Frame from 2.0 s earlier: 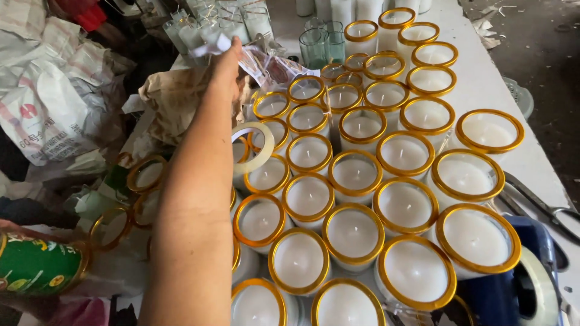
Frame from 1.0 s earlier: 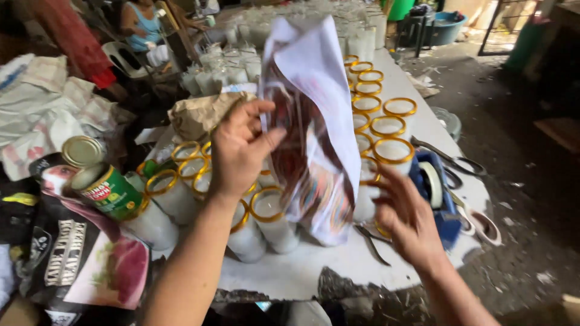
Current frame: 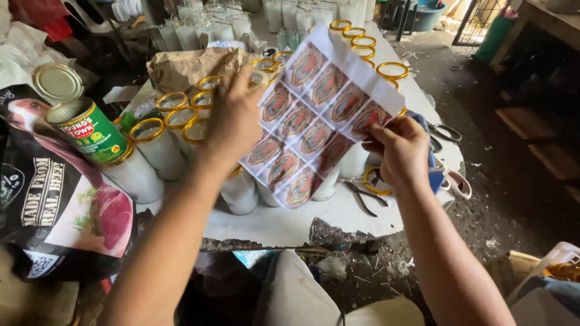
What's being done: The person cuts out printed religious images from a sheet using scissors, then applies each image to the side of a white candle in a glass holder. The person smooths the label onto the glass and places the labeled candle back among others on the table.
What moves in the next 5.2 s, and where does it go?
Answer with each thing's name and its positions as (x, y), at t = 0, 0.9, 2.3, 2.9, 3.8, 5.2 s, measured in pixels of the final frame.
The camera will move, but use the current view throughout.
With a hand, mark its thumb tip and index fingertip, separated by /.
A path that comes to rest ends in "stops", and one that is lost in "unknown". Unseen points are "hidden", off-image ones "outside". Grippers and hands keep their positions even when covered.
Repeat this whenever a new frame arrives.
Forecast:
printed sheet of religious images: (317, 118) (319, 131) (316, 141) (312, 145) (316, 151) (321, 175)
white-handled scissors: (450, 181) (450, 181) (356, 253) (344, 239) (346, 242) (341, 246)
left hand: (256, 105)/(263, 88) (287, 217)/(286, 223) (291, 194)/(295, 182) (291, 206)/(298, 191) (289, 198)/(297, 187) (261, 183)/(266, 176)
right hand: (373, 125)/(380, 124) (412, 130)/(403, 147) (359, 280)/(343, 249) (344, 264)/(330, 242) (349, 271)/(335, 241) (343, 271)/(331, 242)

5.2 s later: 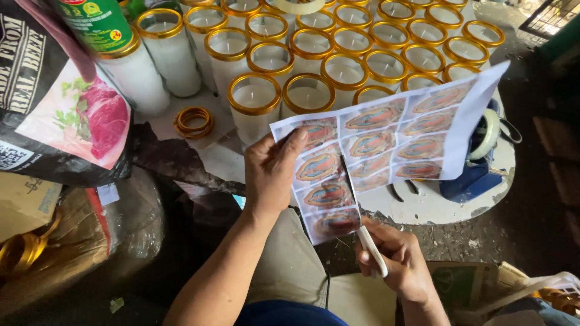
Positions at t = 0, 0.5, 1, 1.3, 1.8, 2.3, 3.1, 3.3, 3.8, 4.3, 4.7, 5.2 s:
printed sheet of religious images: (381, 145) (374, 152) (368, 155) (367, 152) (368, 156) (308, 14) stops
white-handled scissors: (360, 225) (362, 230) (362, 222) (361, 215) (353, 196) (366, 190) (421, 209) (492, 156) (393, 157) (429, 117) (435, 104) (438, 105)
strip of religious images: hidden hidden hidden hidden hidden (334, 202) outside (383, 172) (353, 203) (343, 153) (336, 133) (334, 119)
left hand: (302, 134)/(308, 127) (300, 139)/(306, 140) (303, 143)/(312, 140) (304, 144)/(309, 135) (303, 145)/(309, 139) (335, 176)/(340, 177) outside (389, 165)/(395, 166) (355, 182)/(332, 188) (279, 140)/(278, 125) (285, 127)/(285, 130) (279, 116)/(282, 120)
right hand: (361, 255)/(355, 220) (359, 250)/(344, 214) (357, 240)/(338, 215) (352, 235)/(339, 204) (351, 222)/(330, 200) (371, 224)/(349, 205) (421, 257)/(404, 202) (453, 229)/(485, 138) (373, 203)/(384, 138) (398, 157)/(409, 120) (397, 137)/(416, 102) (402, 143)/(427, 105)

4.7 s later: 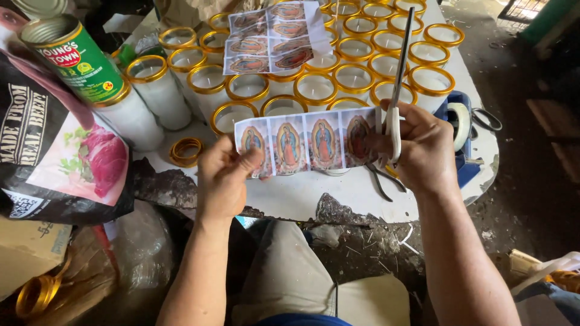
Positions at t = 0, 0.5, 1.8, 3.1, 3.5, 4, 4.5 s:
white-handled scissors: (394, 104) (401, 104) (404, 147) (354, 223) (358, 215) (362, 213) (365, 209)
strip of religious images: (308, 142) (306, 130) (299, 159) (287, 150) (298, 150) (307, 161) (316, 169)
left hand: (259, 143)/(261, 145) (255, 133)/(258, 136) (294, 173)/(297, 181) (334, 156)/(313, 139) (343, 156)/(328, 142) (352, 166)/(341, 152) (354, 177)/(345, 162)
right hand: (365, 138)/(378, 104) (374, 143)/(392, 106) (365, 171)/(396, 136) (341, 257)/(340, 211) (342, 247)/(343, 204) (344, 242)/(346, 202) (348, 236)/(351, 199)

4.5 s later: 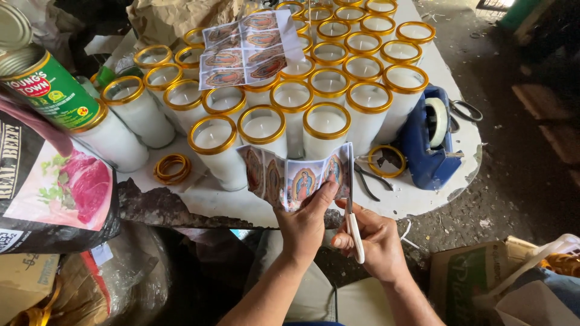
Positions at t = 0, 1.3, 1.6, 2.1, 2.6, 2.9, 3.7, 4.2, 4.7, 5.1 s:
white-handled scissors: (351, 211) (400, 191) (355, 269) (357, 245) (357, 244) (358, 236) (354, 226) (351, 237) (358, 235) (359, 236)
strip of religious images: (295, 177) (303, 182) (324, 181) (331, 187) (332, 190) (333, 193) (305, 186) (309, 186) (319, 192) (317, 192)
left hand: (333, 181)/(323, 168) (299, 189)/(284, 172) (312, 185)/(310, 174) (322, 191)/(315, 177) (325, 192)/(318, 176) (326, 196)/(327, 186) (310, 189)/(309, 184) (315, 187)/(311, 176) (325, 193)/(323, 184) (323, 193)/(323, 183)
right hand: (335, 240)/(336, 203) (367, 216)/(383, 188) (341, 301)/(342, 262) (347, 274)/(339, 241) (344, 270)/(340, 239) (343, 261)/(340, 236) (346, 253)/(337, 231) (342, 265)/(335, 240) (346, 261)/(340, 235) (349, 265)/(341, 236)

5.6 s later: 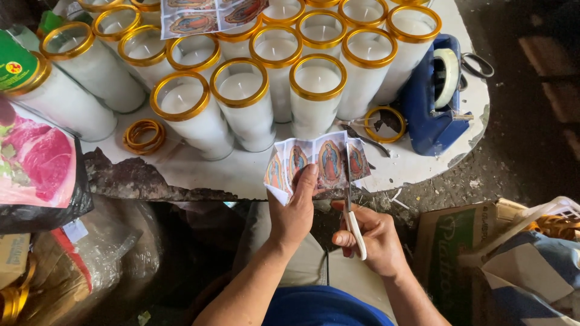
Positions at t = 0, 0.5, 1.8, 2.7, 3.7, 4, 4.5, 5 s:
white-handled scissors: (350, 208) (359, 193) (344, 229) (349, 214) (353, 196) (354, 194) stops
strip of religious images: (306, 164) (309, 173) (320, 146) (330, 152) (327, 157) (327, 157) (336, 157) (336, 156)
left hand: (312, 165)/(311, 154) (315, 172)/(317, 164) (306, 155)/(308, 149) (323, 160)/(322, 154) (323, 163)/(324, 157) (324, 163)/(325, 162) (324, 162)/(323, 156) (327, 157)/(324, 153)
right hand: (334, 237)/(331, 211) (336, 220)/(350, 223) (328, 260)/(328, 221) (333, 243)/(333, 209) (338, 224)/(331, 196) (338, 222)/(339, 213) (339, 221)/(333, 191) (332, 213)/(336, 209)

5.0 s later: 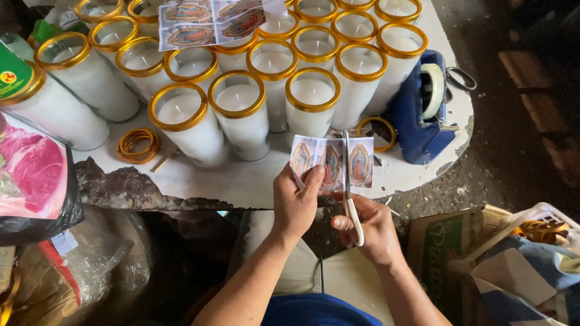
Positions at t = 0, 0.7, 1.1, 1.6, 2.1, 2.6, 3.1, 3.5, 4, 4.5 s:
white-handled scissors: (349, 197) (349, 185) (334, 206) (335, 205) (341, 200) (347, 197) (404, 167) (384, 151) (338, 215) (334, 218)
strip of religious images: (331, 163) (302, 156) (284, 148) (294, 148) (305, 153) (315, 160) (328, 185) (328, 181) (298, 157) (301, 153)
left hand: (322, 164)/(319, 160) (306, 160)/(305, 155) (290, 153)/(292, 148) (298, 154)/(296, 147) (309, 160)/(311, 159) (317, 165)/(316, 159) (333, 194)/(330, 190) (326, 178)/(319, 199) (298, 159)/(302, 147) (299, 159)/(304, 151)
right hand: (327, 219)/(331, 215) (324, 213)/(331, 191) (325, 240)/(320, 210) (322, 235)/(318, 208) (325, 229)/(325, 200) (331, 225)/(330, 197) (362, 191)/(380, 155) (345, 174)/(363, 147) (328, 250)/(321, 214) (323, 252)/(318, 216)

